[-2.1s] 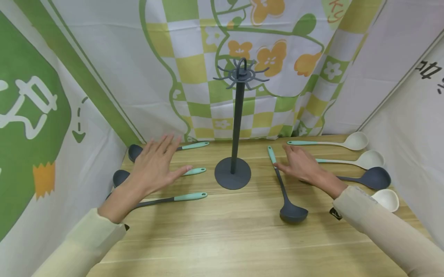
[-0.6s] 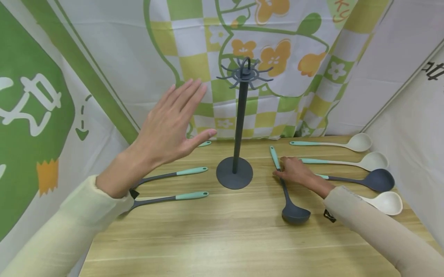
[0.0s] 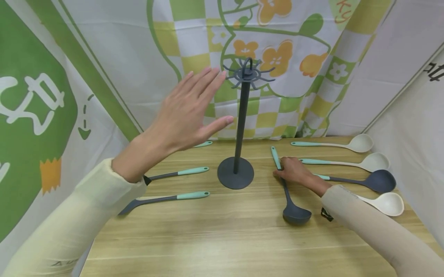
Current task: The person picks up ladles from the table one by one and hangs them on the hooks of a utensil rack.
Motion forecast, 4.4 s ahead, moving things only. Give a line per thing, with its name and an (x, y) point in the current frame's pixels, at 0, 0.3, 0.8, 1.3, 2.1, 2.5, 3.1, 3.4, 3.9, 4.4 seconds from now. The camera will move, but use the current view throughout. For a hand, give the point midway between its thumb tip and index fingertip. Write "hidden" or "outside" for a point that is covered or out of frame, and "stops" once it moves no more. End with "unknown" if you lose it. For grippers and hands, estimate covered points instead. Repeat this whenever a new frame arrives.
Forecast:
left hand: (223, 97) (230, 93) (235, 88) (238, 86) unknown

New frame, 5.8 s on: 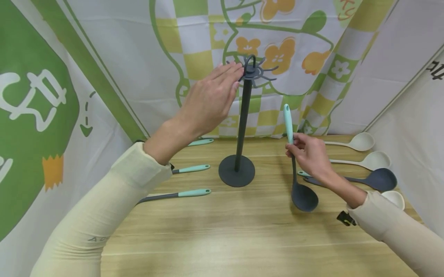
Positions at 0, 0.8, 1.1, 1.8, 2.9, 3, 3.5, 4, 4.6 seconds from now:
dark ladle with mint handle: (294, 171) (294, 158) (292, 156) (281, 159) (272, 156) (271, 156) (269, 153) (266, 149) (260, 142)
right hand: (279, 142) (279, 133) (276, 132) (263, 135) (255, 132) (255, 132) (252, 130) (249, 127) (244, 121)

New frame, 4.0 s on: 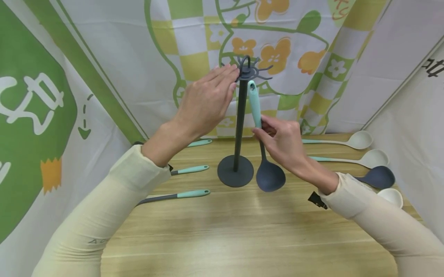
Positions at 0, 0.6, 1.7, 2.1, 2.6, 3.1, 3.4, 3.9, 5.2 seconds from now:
dark ladle with mint handle: (263, 148) (257, 142) (247, 136) (246, 137) (243, 135) stops
right hand: (245, 127) (241, 121) (237, 121) (236, 121) (240, 123) (252, 128) (263, 130) (279, 137) (307, 159)

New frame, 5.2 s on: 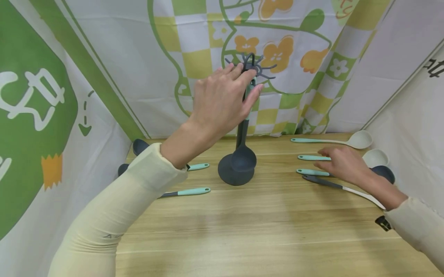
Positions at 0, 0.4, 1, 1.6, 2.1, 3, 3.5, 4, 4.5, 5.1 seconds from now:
white ladle with gray handle: (350, 190) (350, 190) (350, 190) (350, 189) (350, 189) (350, 189) (351, 189) (353, 187) (354, 186) (358, 181)
right hand: (308, 158) (312, 164) (316, 172) (320, 180) (321, 185) (321, 184) (320, 184) (322, 181) (325, 179) (332, 172)

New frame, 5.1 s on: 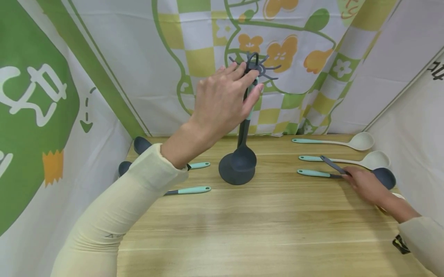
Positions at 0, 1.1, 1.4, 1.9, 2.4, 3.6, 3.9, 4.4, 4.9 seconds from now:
white ladle with gray handle: (359, 182) (375, 176) (379, 176) (386, 176) (387, 172) (367, 159) (362, 156) (347, 154) (329, 154)
right hand: (333, 173) (354, 166) (361, 164) (371, 163) (374, 158) (353, 144) (347, 142) (333, 141) (315, 143)

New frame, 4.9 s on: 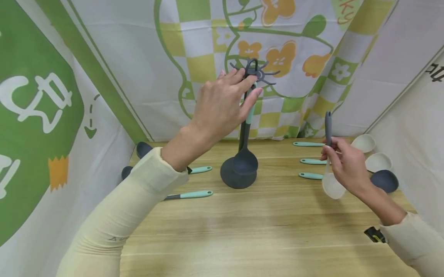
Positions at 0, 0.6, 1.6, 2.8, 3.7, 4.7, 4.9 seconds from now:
white ladle with gray handle: (329, 156) (309, 156) (291, 141) (277, 138) (269, 136) (262, 131) (261, 131)
right hand: (315, 146) (295, 147) (277, 128) (263, 126) (256, 124) (249, 119) (249, 119)

